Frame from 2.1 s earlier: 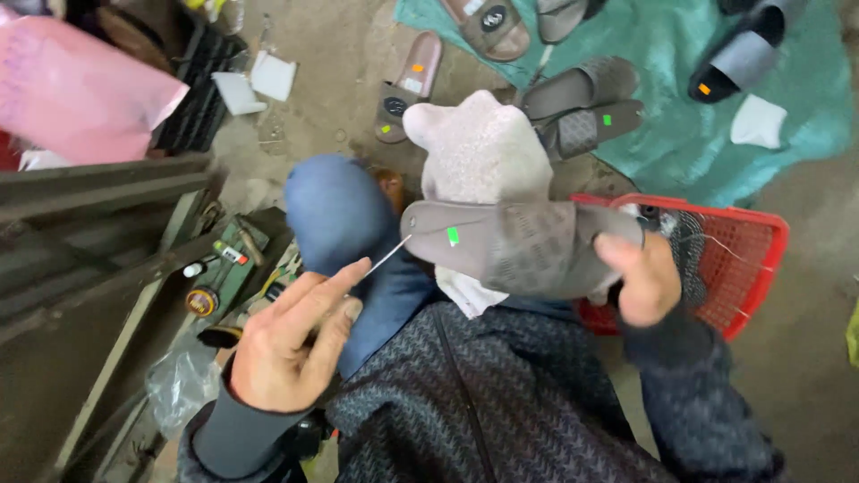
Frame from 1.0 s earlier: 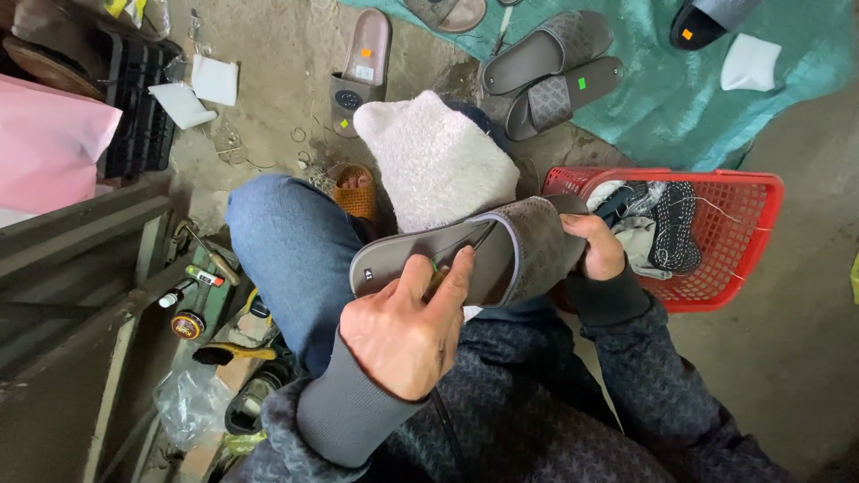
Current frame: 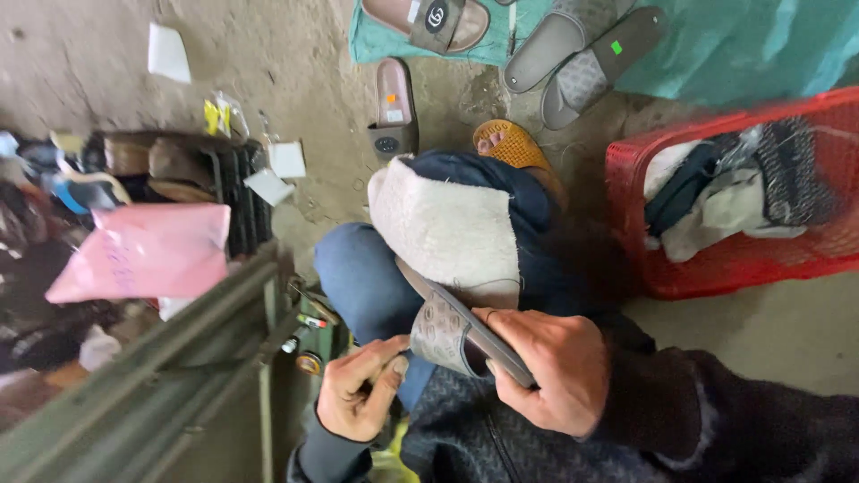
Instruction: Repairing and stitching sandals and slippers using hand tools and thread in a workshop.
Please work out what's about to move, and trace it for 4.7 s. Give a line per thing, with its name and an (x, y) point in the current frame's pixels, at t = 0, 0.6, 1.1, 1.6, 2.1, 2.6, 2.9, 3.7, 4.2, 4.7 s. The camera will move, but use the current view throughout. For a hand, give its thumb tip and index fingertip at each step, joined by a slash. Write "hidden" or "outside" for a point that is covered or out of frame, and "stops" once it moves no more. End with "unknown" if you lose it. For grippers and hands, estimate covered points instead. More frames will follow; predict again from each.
grey patterned slide sandal with green sticker: (459, 333) (454, 320) (456, 326) (457, 325) (419, 365) (414, 357) (417, 360) (423, 353) (428, 350) (433, 340)
stitching awl with wooden handle: (396, 356) (400, 339) (410, 342) (419, 333) (377, 357) (388, 363) (392, 363) (392, 370) (384, 366) (394, 350)
left hand: (401, 366)/(409, 338) (410, 353)/(409, 328) (421, 349)/(423, 319) (427, 341)/(433, 315) (377, 368)/(384, 361) (395, 377)/(410, 356) (400, 375)/(414, 356) (414, 369)/(389, 377) (379, 380)/(389, 355) (396, 368)/(402, 343)
right hand: (494, 359)/(470, 320) (481, 330)/(473, 307) (490, 333)/(477, 305) (487, 334)/(476, 308) (510, 301)/(515, 309) (427, 454)/(428, 354) (455, 390)/(437, 354) (454, 385)/(440, 352) (459, 381)/(449, 348) (465, 374)/(453, 336)

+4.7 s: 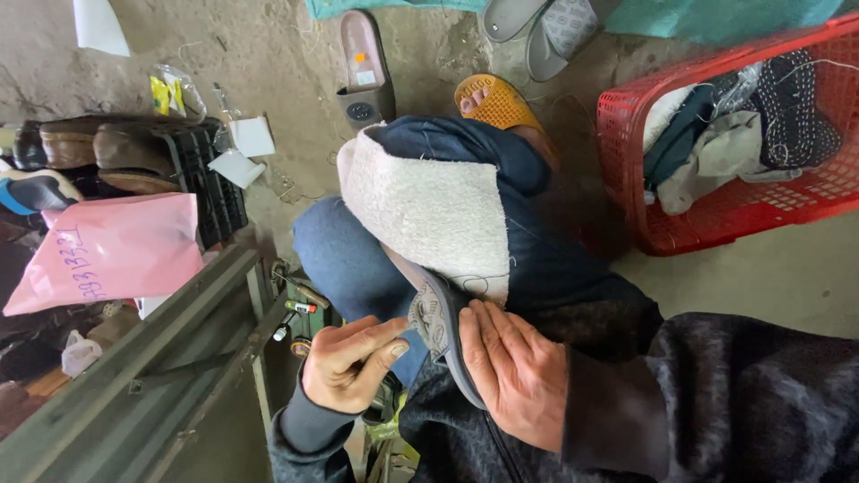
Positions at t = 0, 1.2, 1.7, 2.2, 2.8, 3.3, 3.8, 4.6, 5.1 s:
grey patterned slide sandal with green sticker: (440, 322) (429, 343) (427, 349) (417, 352) (420, 344) (415, 342) (401, 356) (453, 308) (526, 250)
stitching awl with wooden handle: (396, 333) (391, 357) (405, 355) (403, 351) (392, 354) (351, 363) (354, 364) (362, 358) (409, 353)
left hand: (399, 352)/(404, 324) (396, 360)/(398, 343) (422, 363)/(410, 346) (431, 360)/(403, 355) (421, 360)/(395, 340) (371, 369)/(351, 377) (371, 362)/(355, 368) (379, 344)/(371, 340) (418, 324)/(421, 322)
right hand: (477, 353)/(460, 313) (465, 347)/(453, 344) (471, 324)/(444, 316) (479, 317)/(413, 325) (473, 357)/(407, 326) (474, 361)/(404, 320) (473, 356)/(497, 383) (508, 360)/(500, 297) (610, 182)/(588, 182)

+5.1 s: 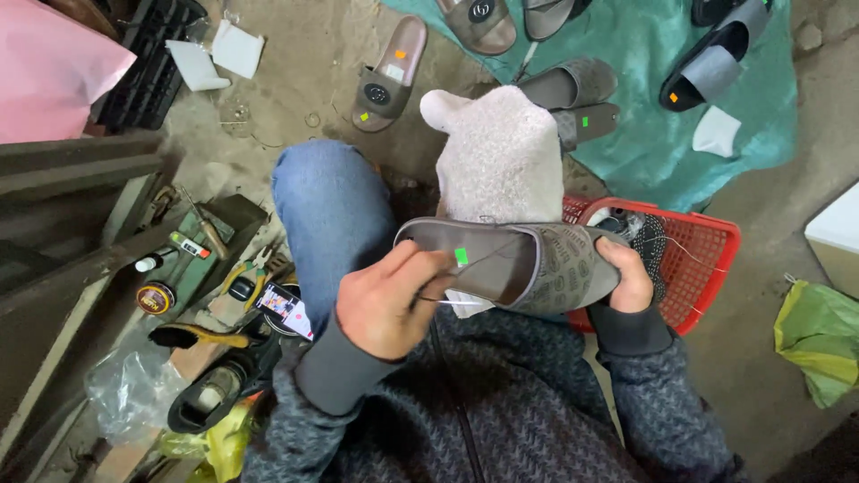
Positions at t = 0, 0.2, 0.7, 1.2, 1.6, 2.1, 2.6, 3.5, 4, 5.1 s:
grey patterned slide sandal with green sticker: (513, 266) (520, 264) (495, 267) (496, 269) (507, 273) (506, 254) (467, 277) (513, 245) (518, 240) (522, 245)
stitching awl with wooden handle: (427, 298) (492, 293) (426, 310) (447, 274) (455, 304) (386, 296) (333, 303) (259, 313) (242, 296) (250, 287)
left hand: (451, 273)/(454, 272) (496, 263)/(503, 254) (451, 292)/(425, 311) (448, 277)/(437, 273) (494, 305)/(494, 310) (433, 292)/(433, 299) (375, 266)/(372, 280) (268, 316)/(275, 297) (253, 298)/(249, 313) (287, 309)/(269, 281)
right hand: (600, 236)/(583, 231) (596, 233)/(570, 248) (569, 252)/(568, 288) (561, 246)/(558, 286) (582, 227)/(564, 249) (575, 247)/(553, 260) (787, 248)/(772, 264) (603, 268)/(583, 230) (588, 236)/(583, 208) (580, 232)/(585, 222)

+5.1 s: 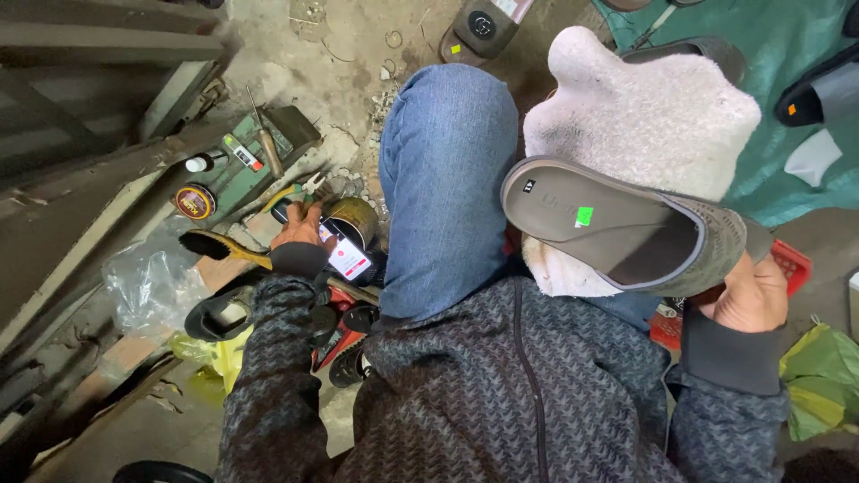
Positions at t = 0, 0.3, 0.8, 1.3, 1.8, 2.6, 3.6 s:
grey patterned slide sandal with green sticker: (631, 233) (632, 232) (688, 270) (670, 257) (641, 237) (632, 231) (575, 233)
stitching awl with wooden handle: (301, 208) (302, 208) (298, 205) (293, 197) (348, 169) (483, 195) (657, 245)
left hand: (335, 239)/(319, 206) (335, 238)/(318, 207) (326, 235)/(310, 206) (312, 225)/(304, 207) (357, 185)/(360, 152) (488, 215)/(499, 173) (625, 274)/(653, 233)
right hand: (719, 237)/(723, 226) (723, 244)/(718, 242) (799, 304)/(805, 304) unknown

